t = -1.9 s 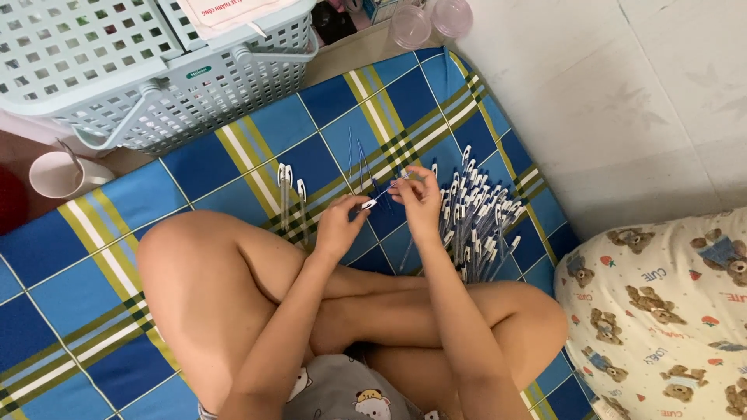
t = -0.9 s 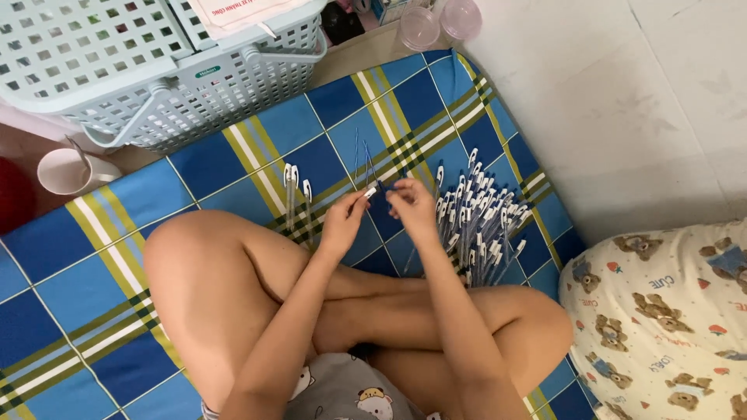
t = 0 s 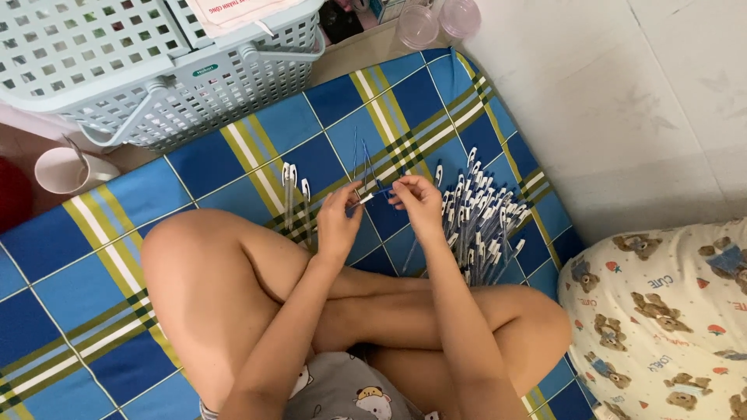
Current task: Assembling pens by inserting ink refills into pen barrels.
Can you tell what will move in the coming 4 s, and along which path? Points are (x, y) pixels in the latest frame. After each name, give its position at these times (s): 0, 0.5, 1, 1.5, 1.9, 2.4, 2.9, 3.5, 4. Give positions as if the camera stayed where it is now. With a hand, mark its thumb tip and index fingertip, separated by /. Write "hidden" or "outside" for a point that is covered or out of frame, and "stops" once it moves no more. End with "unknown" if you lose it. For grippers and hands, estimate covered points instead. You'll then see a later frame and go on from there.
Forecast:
clear pen barrel with white clip: (357, 204) (365, 208) (443, 213) hidden hidden hidden hidden hidden hidden
thin blue ink refill: (370, 161) (370, 161) (370, 161) (370, 161) (365, 164) (407, 189) (409, 197) (403, 197) (395, 202)
left hand: (359, 205)/(358, 183) (372, 212)/(363, 183) (379, 258)/(377, 257) (386, 262)/(388, 267) (382, 268)/(388, 270) (387, 233)/(386, 216) (382, 218)/(369, 193) (383, 218)/(368, 193) (319, 207)/(305, 184)
right hand: (395, 183)/(396, 183) (380, 195)/(378, 191) (441, 201)/(436, 185) (378, 205)/(375, 203) (368, 173)/(371, 168) (408, 192)/(403, 183) (410, 193)/(417, 183) (399, 198)/(402, 186) (390, 211)/(406, 184)

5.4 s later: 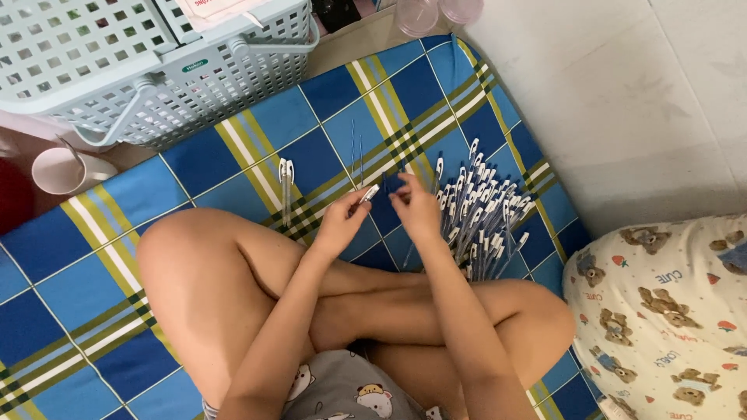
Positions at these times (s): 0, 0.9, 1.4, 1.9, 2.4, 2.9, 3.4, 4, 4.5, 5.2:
clear pen barrel with white clip: (361, 202) (357, 199) (362, 202) (371, 222) (418, 191) (492, 201) hidden hidden hidden hidden
thin blue ink refill: (362, 165) (362, 165) (362, 165) (362, 165) (362, 165) (362, 165) (366, 173) (409, 187) (402, 189) (391, 198)
left hand: (365, 203)/(370, 190) (364, 202)/(368, 182) (362, 207)/(372, 185) (376, 218)/(383, 202) (371, 202)/(361, 194) (367, 197)/(359, 202) (363, 183)/(356, 188) (380, 215)/(378, 215) (382, 213)/(379, 215) (297, 181)/(284, 172)
right hand: (391, 195)/(399, 176) (403, 181)/(399, 175) (405, 178)/(403, 177) (391, 190)/(385, 186) (445, 172)/(451, 162) (490, 189)/(498, 176) (439, 180)/(438, 170) (419, 170)/(412, 176) (403, 177)/(398, 183) (389, 190)/(396, 178)

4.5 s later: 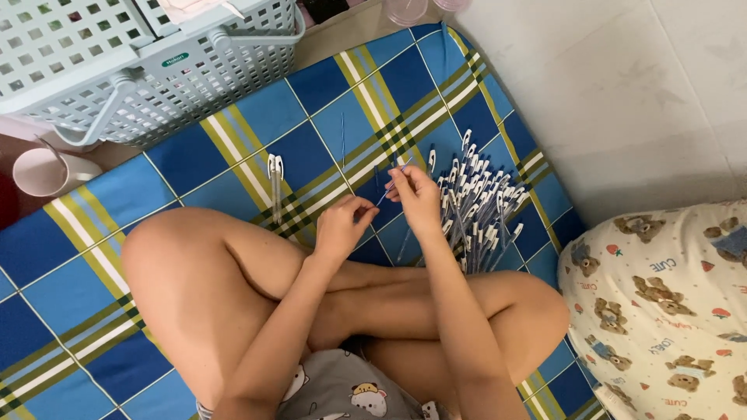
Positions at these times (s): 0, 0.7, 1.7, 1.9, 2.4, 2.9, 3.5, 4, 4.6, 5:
clear pen barrel with white clip: (272, 186) hidden (354, 193) (356, 195) (352, 192) (352, 191) (353, 194) (399, 176) hidden hidden
clear pen barrel with white clip: (279, 187) (279, 187) (279, 187) (279, 187) (279, 187) (279, 187) (279, 187) (279, 187) (309, 177) (346, 167)
thin blue ink refill: (343, 139) (343, 139) (343, 139) (343, 139) (343, 139) (343, 139) (343, 139) (343, 139) (343, 139) (368, 155)
left hand: (375, 209)/(372, 211) (288, 178)/(275, 169) (356, 198)/(360, 187) (357, 202)/(361, 191) (356, 201)/(358, 188) (355, 199)/(357, 188) (357, 202)/(361, 190) (373, 206)/(370, 196) (313, 177)/(307, 172) (356, 166)/(349, 171)
right hand: (395, 171)/(390, 177) (381, 185)/(389, 173) (417, 162)/(432, 154) (412, 163)/(429, 155) (375, 183)/(382, 174) (391, 175)/(389, 165) (379, 181)/(384, 183) (401, 178)/(403, 162) (445, 182)/(455, 175) (394, 177)/(393, 173)

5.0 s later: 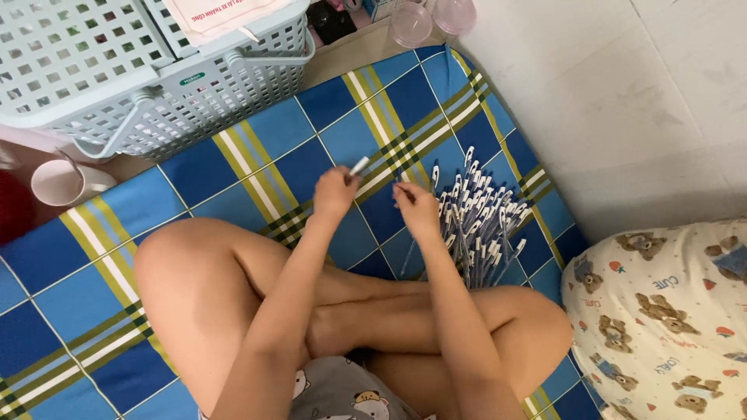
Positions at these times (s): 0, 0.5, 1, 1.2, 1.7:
clear pen barrel with white clip: (349, 176) (360, 196) stops
thin blue ink refill: (371, 168) (401, 187) (410, 181) (391, 188) hidden
left hand: (359, 178)/(352, 182) (368, 194)/(372, 196) (368, 207)/(369, 199) stops
right hand: (396, 188)/(395, 185) (406, 170)/(395, 171) (412, 173)/(412, 163) (379, 190)/(386, 171) (397, 196)/(403, 172)

